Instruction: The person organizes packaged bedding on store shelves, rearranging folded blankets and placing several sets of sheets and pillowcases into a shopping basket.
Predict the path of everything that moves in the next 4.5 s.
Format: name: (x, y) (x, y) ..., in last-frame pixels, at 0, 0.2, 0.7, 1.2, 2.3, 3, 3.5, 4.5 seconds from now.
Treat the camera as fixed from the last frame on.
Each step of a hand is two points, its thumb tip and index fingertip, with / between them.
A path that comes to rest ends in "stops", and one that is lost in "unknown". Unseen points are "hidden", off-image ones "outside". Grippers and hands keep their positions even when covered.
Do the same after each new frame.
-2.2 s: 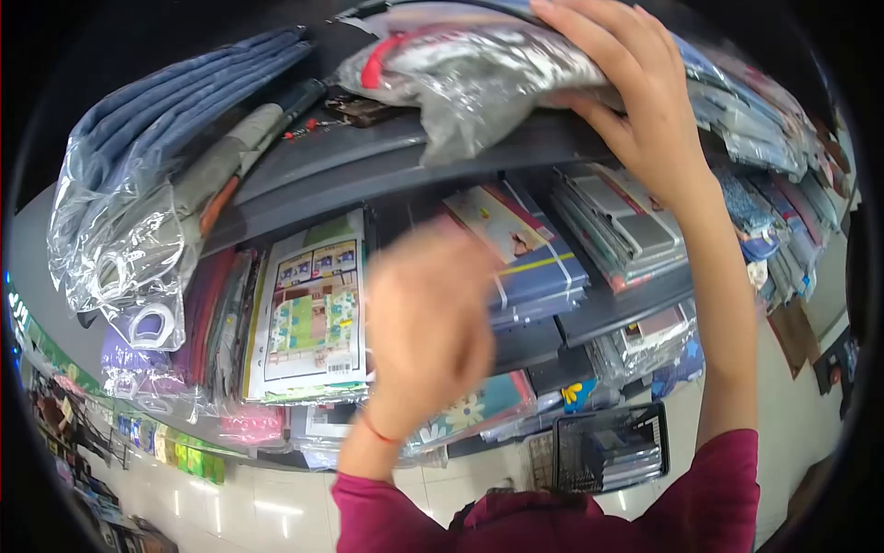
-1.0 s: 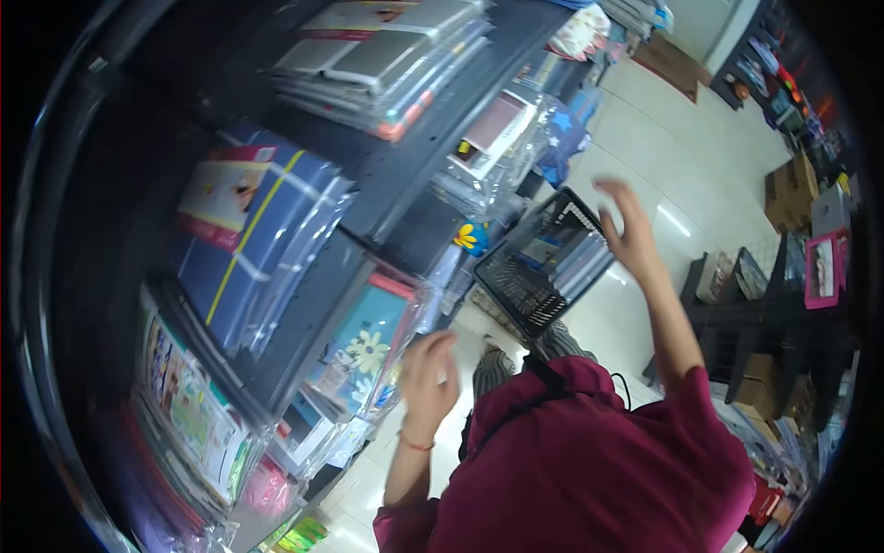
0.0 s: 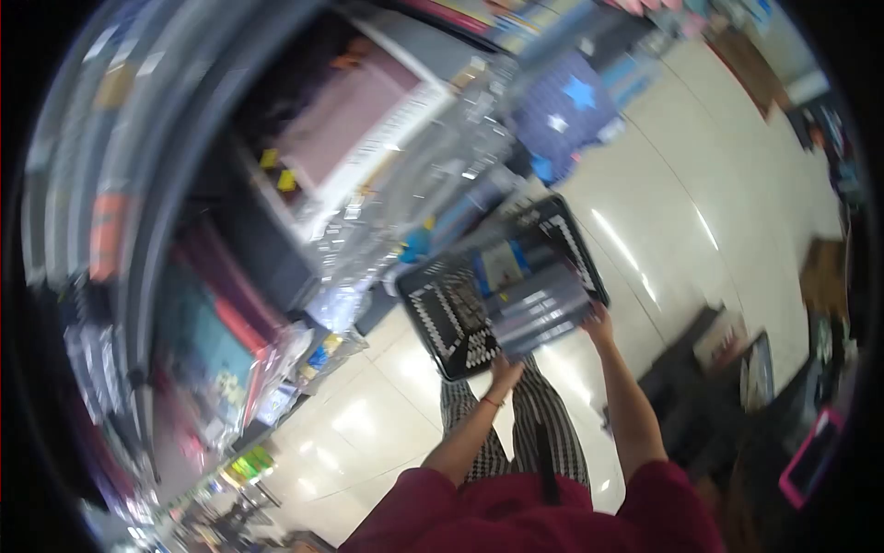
gray striped sheet pack with pink label: (539, 312) (551, 335) hidden hidden hidden hidden hidden hidden
dark gray sheet pack with blue label: hidden hidden hidden (539, 316) (539, 316) (539, 316) (539, 316) (528, 299)
right hand: (582, 312)/(588, 297) (608, 329)/(613, 313) unknown

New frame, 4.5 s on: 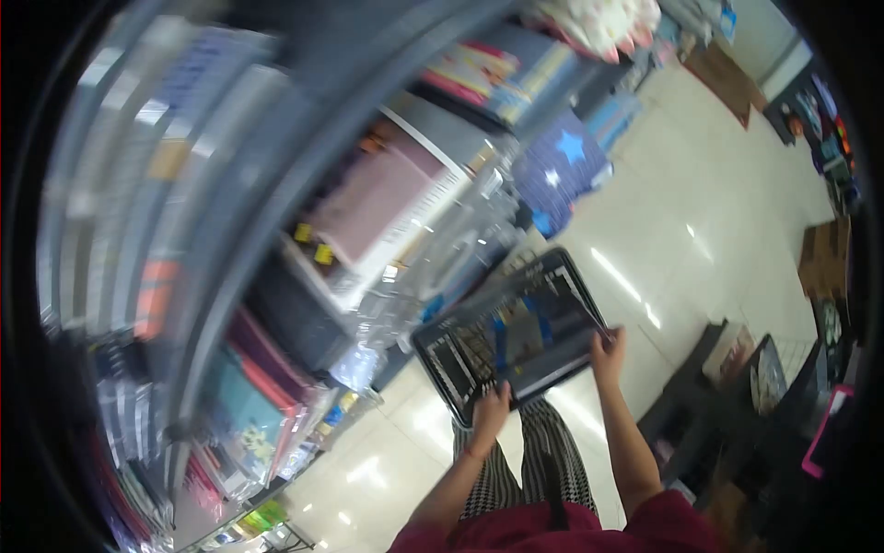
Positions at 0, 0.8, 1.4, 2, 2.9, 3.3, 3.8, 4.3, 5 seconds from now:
dark gray sheet pack with blue label: (539, 346) hidden (59, 157) stops
light gray sheet pack with pink label: hidden (534, 425) (534, 425) (555, 366) (652, 398) hidden hidden hidden hidden

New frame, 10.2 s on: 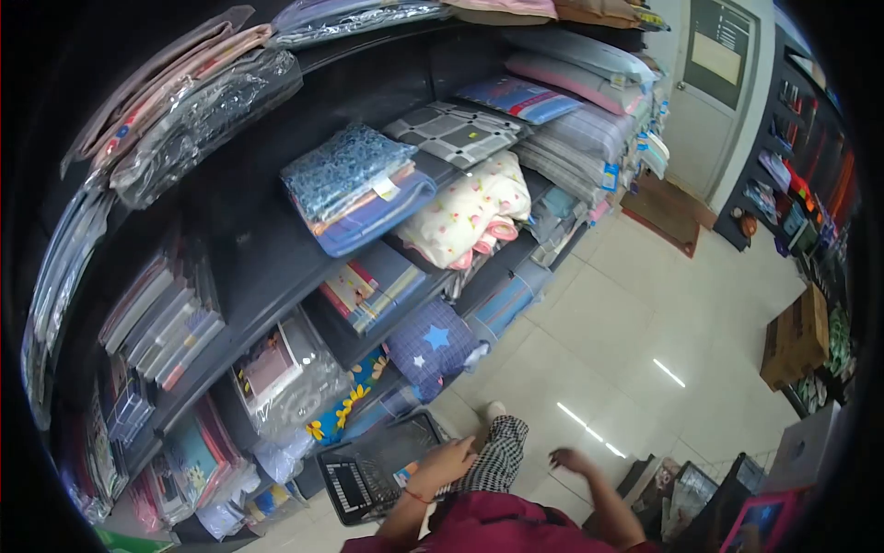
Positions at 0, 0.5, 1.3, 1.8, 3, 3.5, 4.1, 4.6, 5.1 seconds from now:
blue floral pillowcase: (345, 170) (345, 170) (356, 153) (350, 163) (330, 148) (332, 150) (351, 152) (395, 149) (392, 168)
blue plaid pillowcase with white trim: hidden hidden hidden hidden (343, 188) (333, 185) (372, 205) stops
left hand: (476, 456)/(471, 440) (449, 295)/(449, 280) (436, 239)/(431, 226) (357, 248)/(355, 238) (315, 180)/(308, 185) (323, 193)/(310, 178) (334, 198)/(324, 182) (339, 209)/(335, 185) (337, 214)/(336, 193)
right hand: (554, 454)/(548, 456) (349, 182)/(344, 163) (372, 95)/(357, 107) (393, 133)/(391, 122) (375, 177)/(344, 146) (357, 165)/(351, 159) (354, 188)/(345, 178) (474, 102)/(463, 103) (483, 128)/(477, 130)

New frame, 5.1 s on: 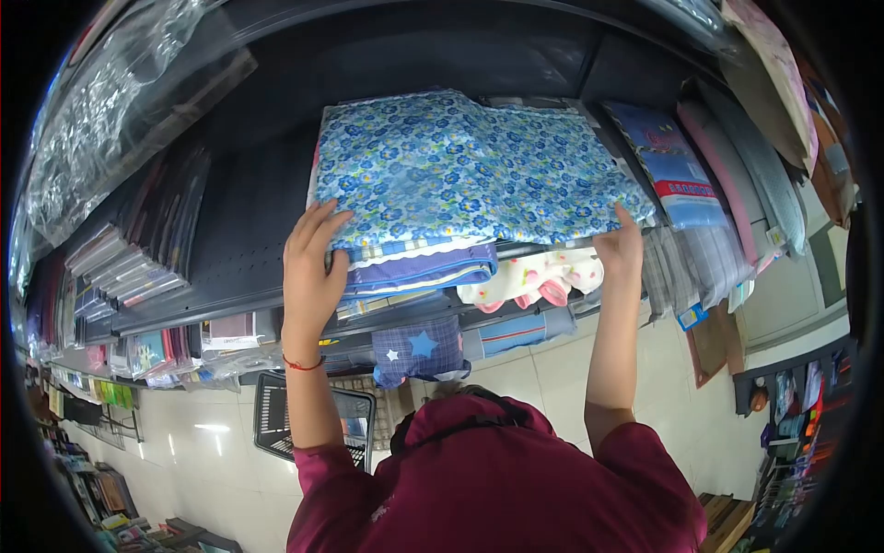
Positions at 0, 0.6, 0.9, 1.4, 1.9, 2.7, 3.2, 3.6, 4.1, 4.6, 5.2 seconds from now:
blue floral pillowcase: (470, 169) (386, 166) (369, 171) (400, 167) (410, 160) (571, 167) stops
blue plaid pillowcase with white trim: (407, 250) (407, 250) (407, 250) (407, 250) (407, 250) (407, 250) (396, 173) (400, 173) (391, 155) (401, 161) (416, 128)
left hand: (335, 249)/(347, 216) (334, 250)/(282, 207) (319, 253)/(314, 216) (324, 255)/(320, 219) (309, 227)/(324, 199) (490, 262)/(507, 228) (396, 239)/(397, 205) (352, 208)/(358, 190) (381, 230)/(373, 199) (437, 230)/(432, 191) (409, 167)/(399, 133)
right hand: (615, 200)/(606, 193) (339, 242)/(322, 204) (415, 240)/(397, 193) (504, 180)/(500, 149) (446, 93)/(454, 84) (609, 134)/(607, 117) (463, 134)/(472, 131) (415, 91)/(437, 100) (421, 69)/(436, 66) (469, 149)/(465, 162) (443, 130)/(429, 114)

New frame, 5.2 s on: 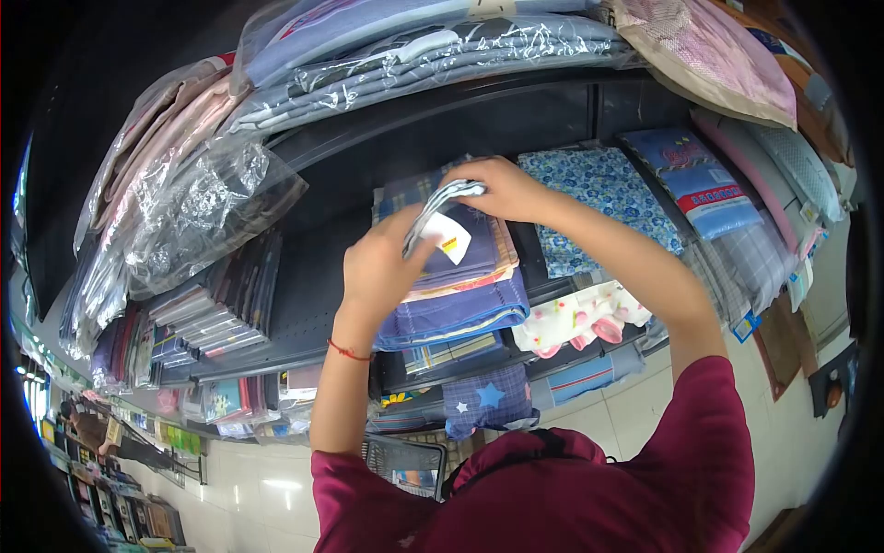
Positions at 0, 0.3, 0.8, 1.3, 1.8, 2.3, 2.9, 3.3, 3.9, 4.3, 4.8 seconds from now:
blue plaid pillowcase with white trim: (435, 205) (435, 270) (440, 305) (448, 313) (491, 330) (502, 315) (511, 309) (495, 307) (496, 294) (528, 302) (620, 211)
left hand: (432, 237)/(421, 211) (388, 355)/(400, 332) (379, 389)/(375, 372) (395, 434)/(415, 382) (492, 222)/(489, 204) (502, 219)/(499, 217) (503, 221)/(498, 218) (500, 226)/(498, 214) (484, 195)/(478, 199) (489, 173)/(488, 176) (585, 106)/(577, 99)
right hand: (458, 202)/(445, 191) (518, 313)/(490, 306) (546, 329)/(530, 306) (547, 341)/(541, 324) (571, 392)/(551, 385) (565, 405)/(550, 383) (582, 384)/(589, 356) (548, 360)/(545, 338) (550, 355)/(563, 350) (586, 375)/(584, 361) (653, 276)/(641, 255)

